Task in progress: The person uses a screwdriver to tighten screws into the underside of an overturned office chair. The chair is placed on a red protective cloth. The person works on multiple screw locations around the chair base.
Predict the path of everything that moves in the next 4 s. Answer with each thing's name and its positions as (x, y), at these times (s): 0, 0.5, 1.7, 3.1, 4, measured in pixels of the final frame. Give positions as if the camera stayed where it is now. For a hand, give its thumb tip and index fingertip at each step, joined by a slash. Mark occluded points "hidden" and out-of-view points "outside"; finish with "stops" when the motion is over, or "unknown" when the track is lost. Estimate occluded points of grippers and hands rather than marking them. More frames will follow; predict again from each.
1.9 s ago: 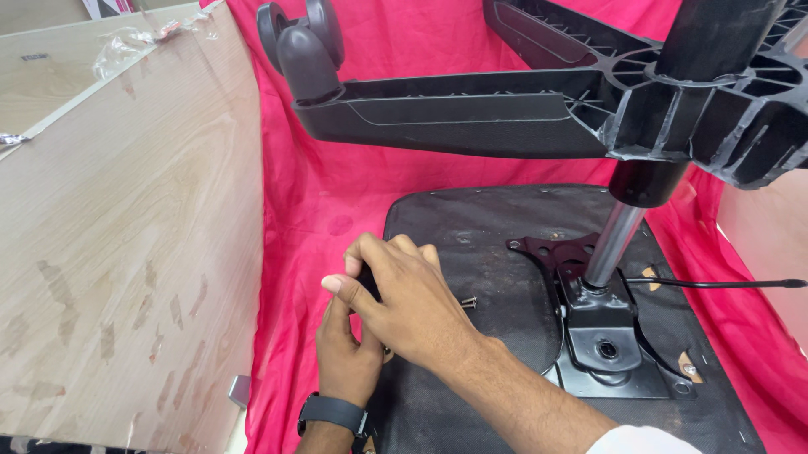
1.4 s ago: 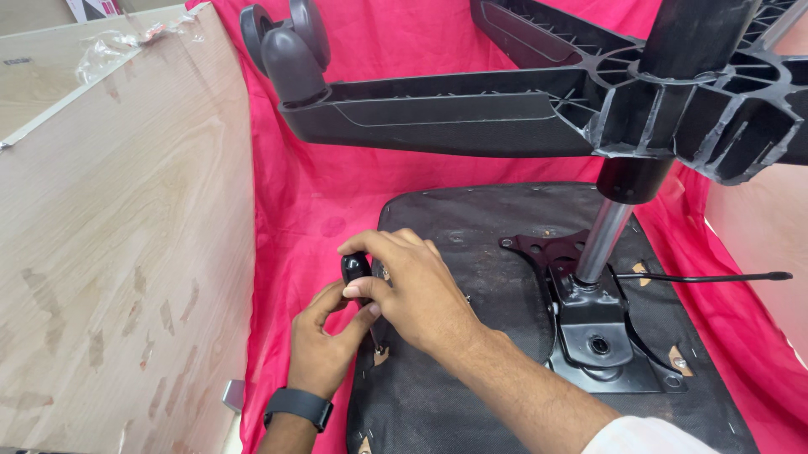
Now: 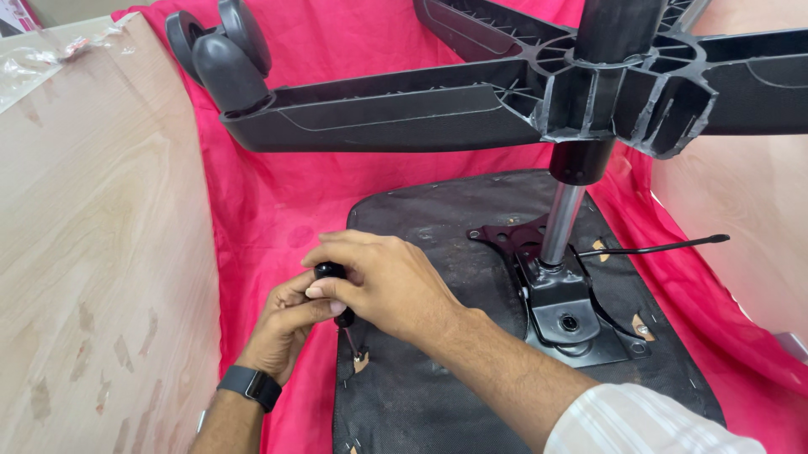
black-handled screwdriver: (341, 308) (324, 296) (337, 301) (340, 285) (343, 294)
left hand: (335, 303)/(345, 278) (350, 300)/(334, 281) (361, 290)/(366, 275) (355, 281)/(340, 262) (357, 285)/(339, 277)
right hand: (304, 285)/(304, 259) (302, 299)/(332, 263) (324, 289)/(317, 261) (332, 267)/(313, 254) (316, 284)/(314, 247)

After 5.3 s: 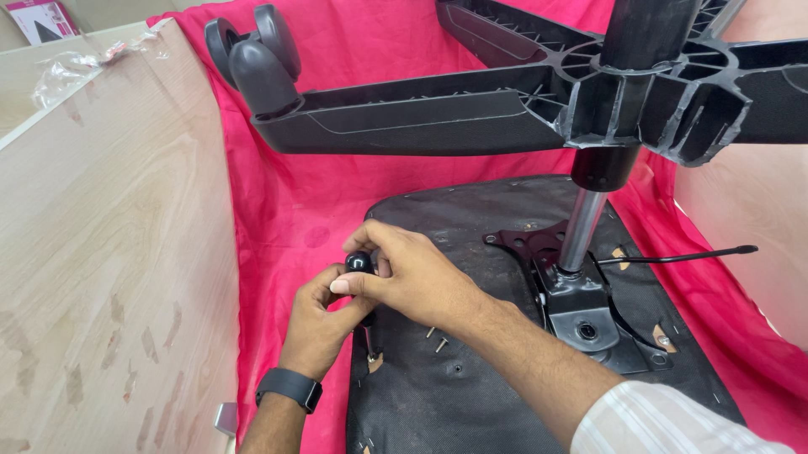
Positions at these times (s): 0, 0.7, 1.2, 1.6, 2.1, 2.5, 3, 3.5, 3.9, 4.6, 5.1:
black-handled screwdriver: (362, 298) (359, 301) (357, 301) (362, 296) (356, 289) (355, 297) (360, 291) (349, 306) (356, 317) (360, 296) (356, 296)
left hand: (375, 291)/(373, 284) (363, 289)/(360, 271) (337, 276)/(353, 268) (346, 274)/(367, 258) (387, 293)/(357, 256) (374, 288)/(370, 258) (366, 297)/(362, 257) (350, 290)/(357, 258) (365, 288)/(353, 262) (340, 299)/(358, 250) (376, 290)/(353, 270)
right hand: (340, 288)/(353, 253) (340, 279)/(334, 245) (341, 274)/(333, 244) (353, 271)/(342, 231) (346, 275)/(335, 255) (344, 285)/(347, 252) (360, 276)/(340, 243) (350, 271)/(327, 252) (327, 287)/(336, 267) (348, 279)/(335, 245) (342, 280)/(365, 258)

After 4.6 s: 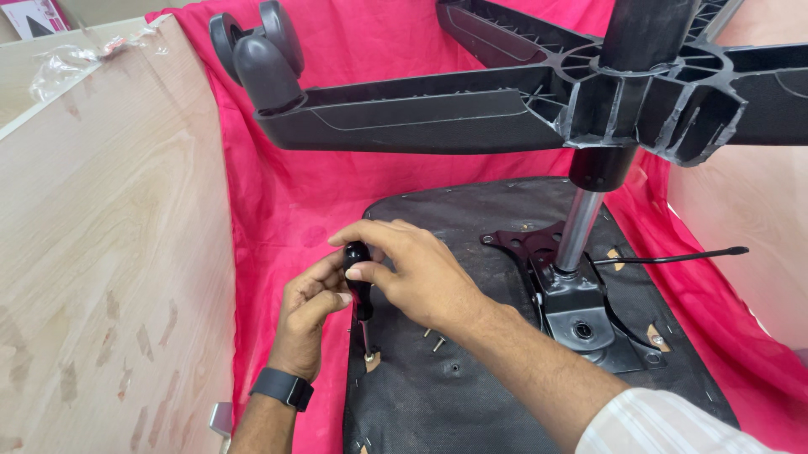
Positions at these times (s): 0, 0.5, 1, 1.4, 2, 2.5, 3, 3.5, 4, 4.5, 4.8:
left hand: (341, 295)/(359, 247) (377, 287)/(354, 267) (369, 287)/(357, 272) (364, 287)/(360, 266) (361, 286)/(353, 268) (376, 286)/(369, 265) (356, 292)/(342, 268) (367, 276)/(370, 260) (357, 276)/(360, 247) (367, 272)/(353, 251) (370, 280)/(359, 248)
right hand: (350, 275)/(337, 241) (344, 276)/(366, 255) (331, 282)/(342, 249) (342, 278)/(341, 245) (336, 284)/(333, 255) (324, 293)/(340, 250) (330, 283)/(326, 247) (337, 263)/(315, 238) (356, 261)/(341, 214) (335, 272)/(331, 238) (364, 252)/(352, 202)

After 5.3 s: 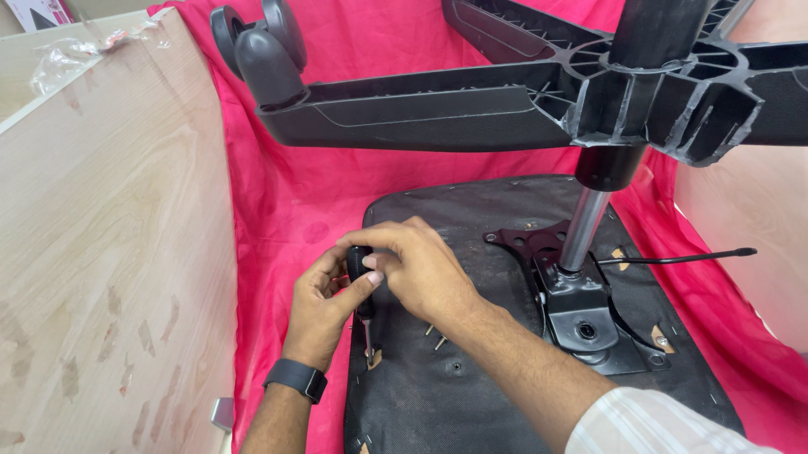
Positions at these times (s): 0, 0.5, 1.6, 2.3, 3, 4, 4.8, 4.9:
black-handled screwdriver: (364, 295) (379, 271) (370, 275) (370, 282) (362, 283) (378, 281) (378, 283) (370, 286)
left hand: (376, 278)/(365, 242) (389, 286)/(373, 251) (384, 357)/(376, 343) (386, 359)/(371, 353) (384, 358)/(374, 343) stops
right hand: (366, 259)/(342, 240) (367, 244)/(360, 224) (358, 260)/(369, 224) (359, 264)/(372, 230) (351, 272)/(348, 232) (372, 260)/(378, 225) (370, 262)/(376, 228) (359, 269)/(360, 229)

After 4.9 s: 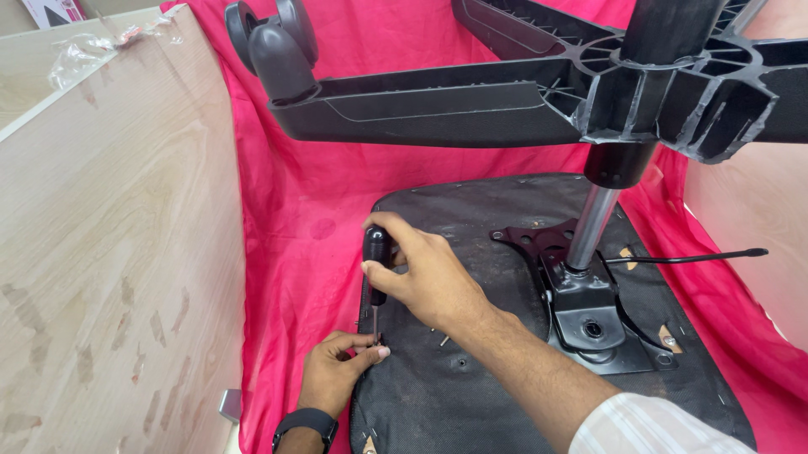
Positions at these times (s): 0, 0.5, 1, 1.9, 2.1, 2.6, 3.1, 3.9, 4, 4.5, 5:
black-handled screwdriver: (376, 282) (362, 295) (355, 288) (365, 283) (367, 287) (370, 286) (394, 268) (449, 236) (458, 228) (462, 232) (462, 241)
small silver screw: (376, 344) (377, 349) (377, 349) (377, 349) (377, 349) (377, 349) (384, 343) (420, 307) hidden hidden hidden
left hand: (384, 354)/(377, 342) (378, 327)/(375, 296) (375, 291)/(372, 268) (381, 286)/(387, 261) (382, 282)/(382, 259) (385, 291)/(380, 257) (390, 348)/(378, 340) (433, 319)/(425, 297) (449, 327)/(429, 291) (495, 371)/(461, 301) (475, 331)/(483, 314)
right hand: (365, 266)/(366, 226) (362, 283)/(338, 228) (336, 291)/(334, 248) (370, 269)/(344, 233) (356, 262)/(347, 234) (372, 270)/(355, 240) (386, 254)/(373, 225) (435, 238)/(448, 184) (443, 230)/(461, 176) (448, 233)/(465, 181) (438, 250)/(454, 194)

